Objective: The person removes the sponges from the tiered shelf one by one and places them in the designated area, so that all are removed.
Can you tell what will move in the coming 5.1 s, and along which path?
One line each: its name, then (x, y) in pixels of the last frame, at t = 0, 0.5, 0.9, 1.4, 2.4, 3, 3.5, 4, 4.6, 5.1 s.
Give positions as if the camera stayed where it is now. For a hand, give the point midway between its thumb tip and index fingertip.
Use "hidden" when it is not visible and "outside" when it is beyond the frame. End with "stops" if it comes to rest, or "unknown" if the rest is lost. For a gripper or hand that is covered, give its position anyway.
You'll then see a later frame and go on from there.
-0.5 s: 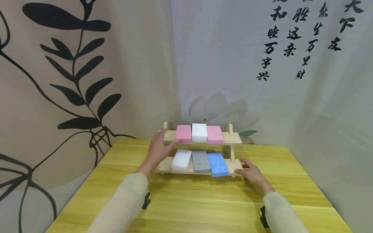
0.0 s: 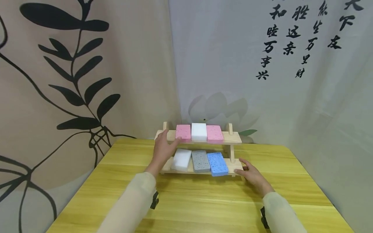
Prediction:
pink sponge: (183, 133) (183, 133) (183, 133) (183, 133) (183, 133) (178, 130) (171, 128) (157, 122) (137, 126) (135, 137)
left hand: (171, 133) (175, 134) (177, 135) (178, 136) (180, 137) (175, 135) (167, 132) (152, 127) (133, 130) (131, 141)

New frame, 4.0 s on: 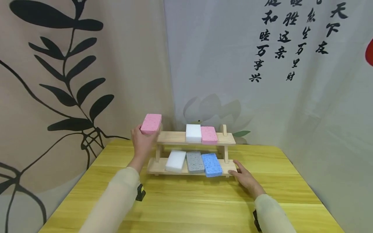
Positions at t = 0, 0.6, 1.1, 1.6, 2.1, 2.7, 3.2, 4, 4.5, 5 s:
pink sponge: (152, 123) (132, 127) (129, 138) (135, 146) (136, 152) (137, 154) stops
left hand: (147, 128) (127, 131) (125, 142) (130, 150) (132, 157) (133, 159) (132, 159) (130, 149) (131, 141) (135, 134)

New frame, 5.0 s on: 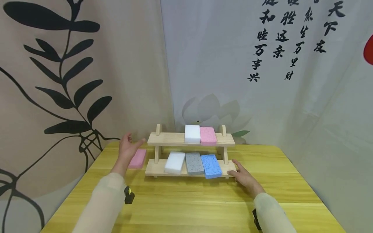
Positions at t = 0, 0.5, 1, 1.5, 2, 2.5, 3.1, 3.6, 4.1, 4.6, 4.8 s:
left hand: (133, 136) (138, 132) (148, 127) (160, 127) (172, 129) (184, 131) (188, 134) stops

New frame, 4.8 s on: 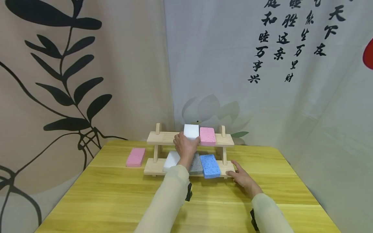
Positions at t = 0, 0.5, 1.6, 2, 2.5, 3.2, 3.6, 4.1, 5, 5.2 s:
white sponge: (191, 132) (188, 130) (177, 115) (165, 108) (148, 103) (124, 112) (118, 125) (115, 139) (117, 154) (118, 155)
left hand: (188, 136) (185, 133) (173, 119) (161, 112) (143, 107) (118, 115) (111, 128) (109, 142) (110, 157) (111, 157)

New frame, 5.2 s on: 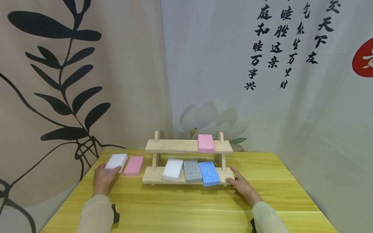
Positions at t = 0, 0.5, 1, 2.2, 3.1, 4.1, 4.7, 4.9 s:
left hand: (109, 165) (111, 166) (110, 166) (127, 132) (161, 124) (186, 132) (198, 140) (200, 142)

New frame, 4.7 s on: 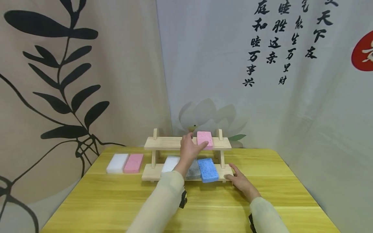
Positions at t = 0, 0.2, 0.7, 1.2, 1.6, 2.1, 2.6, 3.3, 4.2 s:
pink sponge: (205, 140) (205, 140) (205, 139) (205, 139) (205, 139) (204, 139) (202, 138) (187, 134) (167, 133)
left hand: (196, 138) (198, 139) (200, 141) (202, 143) (202, 143) (200, 142) (198, 142) (182, 137) (161, 137)

